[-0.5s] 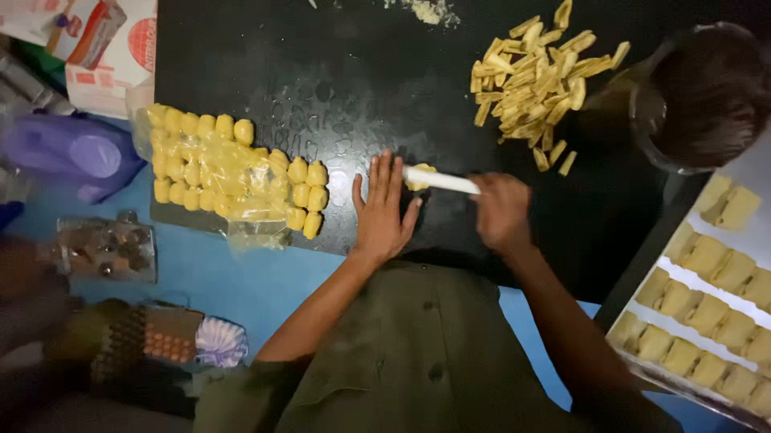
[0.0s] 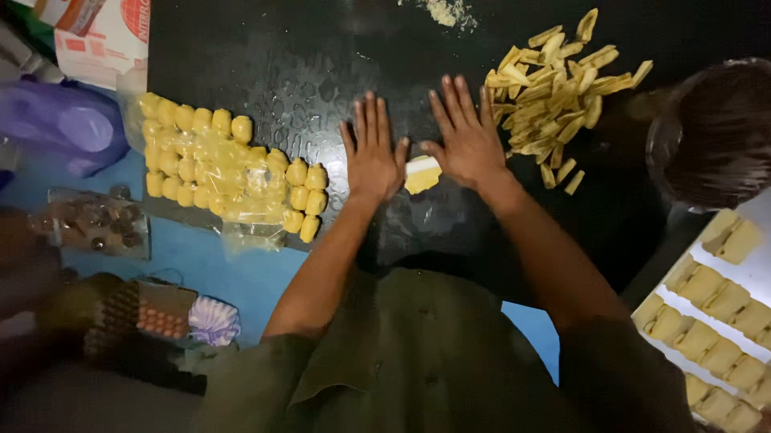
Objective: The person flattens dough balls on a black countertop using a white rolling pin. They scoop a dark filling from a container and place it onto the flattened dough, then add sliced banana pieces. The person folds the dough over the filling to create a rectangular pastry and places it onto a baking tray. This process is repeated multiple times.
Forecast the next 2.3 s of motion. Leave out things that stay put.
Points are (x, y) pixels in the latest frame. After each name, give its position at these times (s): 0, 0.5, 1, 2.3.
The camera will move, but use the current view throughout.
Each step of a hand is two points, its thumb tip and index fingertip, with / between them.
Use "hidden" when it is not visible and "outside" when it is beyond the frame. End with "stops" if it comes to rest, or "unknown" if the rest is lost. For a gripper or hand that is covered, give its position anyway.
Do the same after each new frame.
white rolling pin: (423, 165) (433, 194) (434, 194) (438, 217)
yellow dough piece: (422, 177) (426, 188) stops
left hand: (407, 141)/(382, 103) (431, 218)/(411, 178) (423, 236)/(410, 195) (429, 236)/(411, 193)
right hand: (420, 144)/(432, 93) (433, 211)/(447, 161) (445, 195)/(448, 169) (463, 216)/(459, 195)

